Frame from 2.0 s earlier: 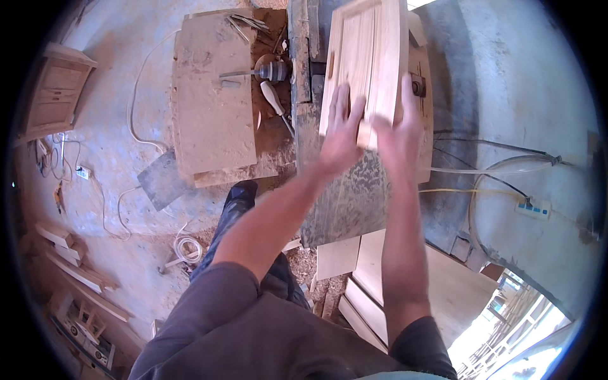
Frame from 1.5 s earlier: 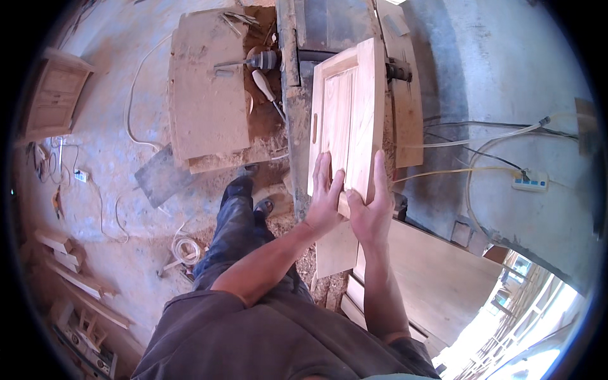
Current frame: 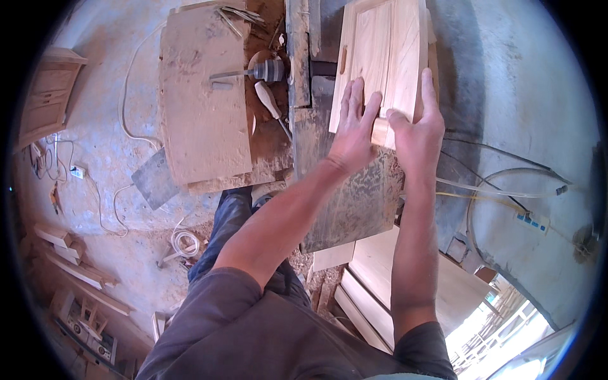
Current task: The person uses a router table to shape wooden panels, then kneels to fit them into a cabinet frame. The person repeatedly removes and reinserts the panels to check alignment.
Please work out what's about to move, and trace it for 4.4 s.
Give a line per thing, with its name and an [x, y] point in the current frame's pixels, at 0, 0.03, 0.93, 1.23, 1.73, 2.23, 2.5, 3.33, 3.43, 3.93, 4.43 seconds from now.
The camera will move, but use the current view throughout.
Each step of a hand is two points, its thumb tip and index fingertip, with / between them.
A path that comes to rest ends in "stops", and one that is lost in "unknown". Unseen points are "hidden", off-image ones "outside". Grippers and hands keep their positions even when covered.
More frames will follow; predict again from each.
wooden cabinet door panel with slot handle: [380, 59] [380, 56] [378, 1] [346, 56] [248, 206] [223, 264] [219, 282] [368, 130] [366, 122] [363, 121] [369, 76]
left hand: [369, 136]/[378, 95] [370, 133]/[379, 91] [375, 55]/[372, 12] [272, 148]/[244, 86] [281, 312]/[229, 253] [224, 330]/[183, 270] [209, 342]/[175, 291] [350, 225]/[352, 186] [355, 212]/[361, 173] [352, 200]/[363, 173] [359, 155]/[367, 121]
right hand: [397, 112]/[427, 75] [399, 108]/[428, 72] [409, 28]/[427, 11] [403, 134]/[394, 113] [301, 232]/[284, 223] [271, 258]/[254, 251] [268, 270]/[252, 261] [381, 187]/[414, 147] [379, 188]/[411, 147] [373, 199]/[405, 159] [384, 138]/[415, 95]

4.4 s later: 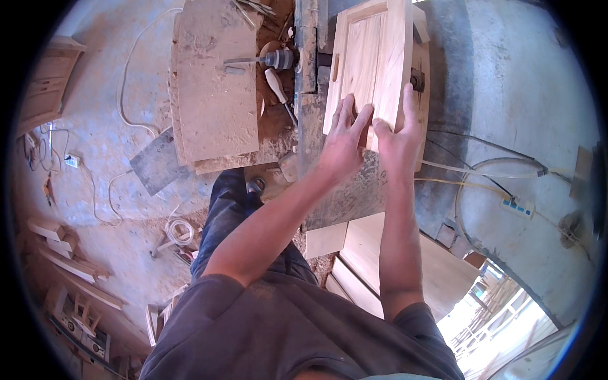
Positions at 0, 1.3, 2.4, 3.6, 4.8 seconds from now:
wooden cabinet door panel with slot handle: [371, 68] [371, 13] [182, 272] [63, 226] hidden
left hand: [359, 136]/[367, 107] [300, 192]/[293, 155] [172, 292]/[174, 284] [47, 215]/[51, 209] unknown
right hand: [382, 120]/[410, 85] [393, 29]/[415, 7] [226, 263]/[213, 251] [74, 228]/[77, 239] unknown

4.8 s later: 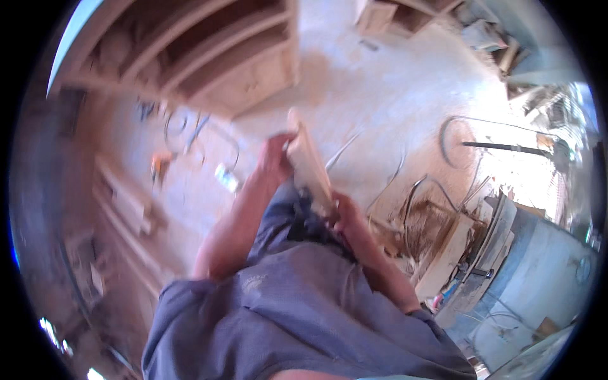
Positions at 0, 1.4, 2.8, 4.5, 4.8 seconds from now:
wooden cabinet door panel with slot handle: [311, 166] [432, 38] [379, 16] [390, 9] [387, 8]
left hand: [291, 134]/[305, 134] [420, 33]/[414, 29] [371, 11]/[364, 10] [379, 1]/[375, 3] [371, 1]/[367, 3]
right hand: [335, 191]/[326, 196] [441, 46]/[446, 40] [388, 11]/[390, 10] [401, 4]/[402, 3] [399, 3]/[400, 2]

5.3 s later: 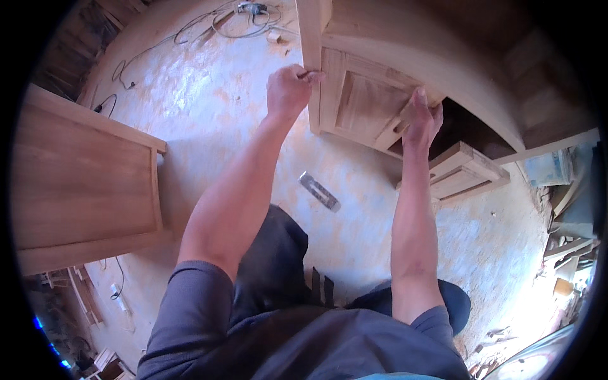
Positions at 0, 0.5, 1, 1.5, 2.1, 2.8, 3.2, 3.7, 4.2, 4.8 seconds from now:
wooden cabinet door panel with slot handle: [371, 103] [367, 102] [369, 102] [377, 103] [359, 97] [358, 95] [367, 104] [359, 100] stops
second wooden cabinet door panel with slot handle: [464, 174] [464, 174] [464, 174] [464, 174] [459, 175] [456, 183] [456, 165] [454, 151] [452, 145] [452, 141]
left hand: [321, 74]/[309, 75] [322, 72]/[301, 66] [342, 94]/[299, 62] [351, 90]/[311, 67] [337, 90]/[295, 69] [334, 87]/[295, 66] [338, 94]/[305, 70] [343, 92]/[301, 68] [340, 91]/[292, 68] [332, 92]/[298, 69]
right hand: [419, 85]/[425, 82] [418, 82]/[421, 83] [420, 85]/[425, 85] [413, 100]/[426, 97] [471, 168]/[468, 171] [486, 177]/[486, 179] [489, 164]/[487, 162] [485, 140]/[484, 142] [481, 130]/[483, 137] [481, 135]/[481, 132]

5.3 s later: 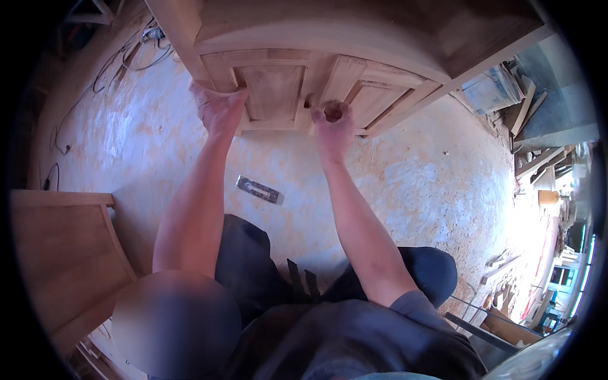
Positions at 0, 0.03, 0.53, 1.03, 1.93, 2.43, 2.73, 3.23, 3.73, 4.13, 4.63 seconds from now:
wooden cabinet door panel with slot handle: [271, 91] [271, 91] [251, 88] [252, 87] [216, 87] [264, 92] [275, 91] [272, 91] [269, 85] [275, 84] [274, 90]
second wooden cabinet door panel with slot handle: [375, 97] [375, 96] [357, 94] [353, 93] [311, 84] [364, 98] [381, 96] [372, 98] [371, 94] [373, 100] [364, 102]
left hand: [242, 90]/[202, 78] [241, 90]/[202, 78] [229, 88]/[191, 80] [228, 90]/[186, 80] [209, 93]/[195, 85] [237, 91]/[193, 81] [244, 90]/[201, 77] [243, 91]/[199, 81] [295, 102]/[273, 91] [339, 114]/[316, 94] [325, 120]/[310, 95]
right hand: [316, 111]/[331, 107] [315, 111]/[332, 108] [312, 106]/[330, 103] [311, 109]/[333, 106] [333, 125]/[331, 124] [337, 114]/[353, 112] [330, 103]/[347, 100] [327, 128]/[333, 125] [383, 115]/[385, 109] [397, 102]/[403, 93] [387, 88]/[391, 67]

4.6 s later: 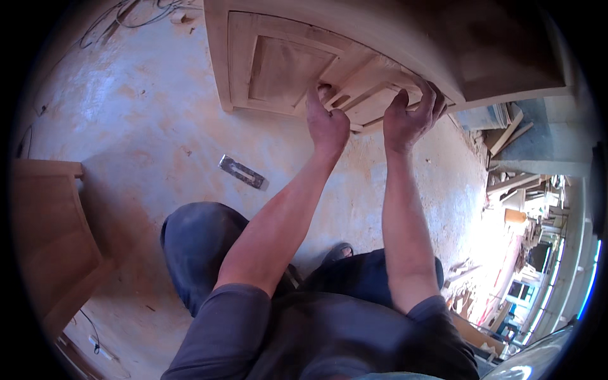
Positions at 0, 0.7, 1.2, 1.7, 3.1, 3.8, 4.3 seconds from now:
wooden cabinet door panel with slot handle: [287, 69] [306, 81] [309, 115] [333, 158] hidden hidden hidden
second wooden cabinet door panel with slot handle: [377, 102] [388, 119] [382, 149] [381, 141] stops
left hand: [333, 111]/[323, 82] [354, 131]/[376, 102] [297, 136]/[277, 110] [338, 187]/[309, 162] unknown
right hand: [406, 94]/[419, 77] [392, 122]/[407, 101] [405, 148]/[408, 127] [354, 243]/[357, 194] unknown

